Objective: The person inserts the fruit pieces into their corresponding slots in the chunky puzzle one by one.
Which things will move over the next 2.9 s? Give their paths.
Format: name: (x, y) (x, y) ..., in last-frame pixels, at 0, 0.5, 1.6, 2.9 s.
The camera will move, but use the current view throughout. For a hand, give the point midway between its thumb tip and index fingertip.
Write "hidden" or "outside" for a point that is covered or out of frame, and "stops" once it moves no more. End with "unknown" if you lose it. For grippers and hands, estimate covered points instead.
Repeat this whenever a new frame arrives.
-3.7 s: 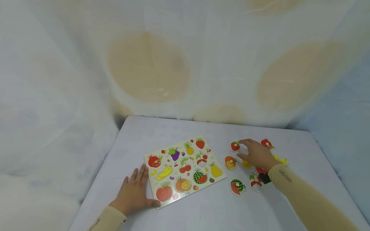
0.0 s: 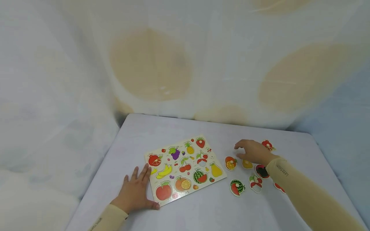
orange fruit puzzle piece: (231, 164) (230, 163) (229, 161) (219, 162)
right hand: (236, 153) (232, 166) (229, 163) (218, 164)

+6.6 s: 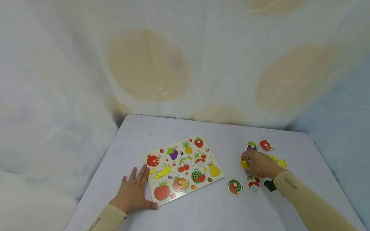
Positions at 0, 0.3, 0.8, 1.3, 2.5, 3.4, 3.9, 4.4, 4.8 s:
yellow pear puzzle piece: (245, 163) (245, 163) (245, 163) (245, 163) (236, 160) (214, 170) stops
right hand: (243, 165) (244, 166) (244, 167) (245, 165) (236, 164) (215, 173) stops

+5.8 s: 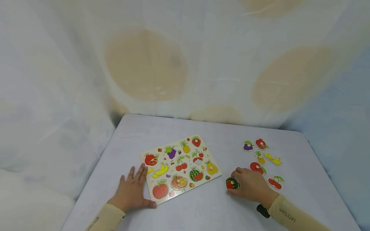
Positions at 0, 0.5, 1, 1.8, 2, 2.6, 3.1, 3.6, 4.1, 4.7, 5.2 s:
watermelon puzzle piece: (232, 184) (232, 184) (232, 179) (232, 178) (231, 177) (231, 176) (232, 171) (215, 168) (202, 173) (197, 175) (197, 174)
right hand: (230, 186) (230, 186) (232, 183) (230, 180) (230, 179) (230, 178) (231, 173) (214, 171) (201, 176) (197, 177) (196, 178)

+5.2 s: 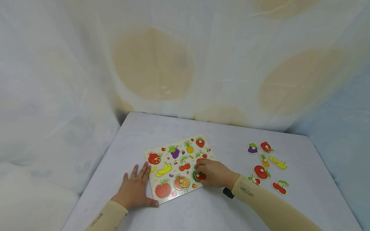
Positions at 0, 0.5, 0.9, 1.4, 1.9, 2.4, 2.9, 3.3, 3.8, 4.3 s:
purple grape puzzle piece: (252, 148) (252, 148) (252, 148) (252, 148) (252, 148) (252, 148) (250, 148) (248, 149) (246, 149) (231, 147)
right hand: (199, 179) (199, 178) (207, 174) (229, 164) (250, 155) (252, 151) (251, 152) (249, 152) (247, 152) (232, 151)

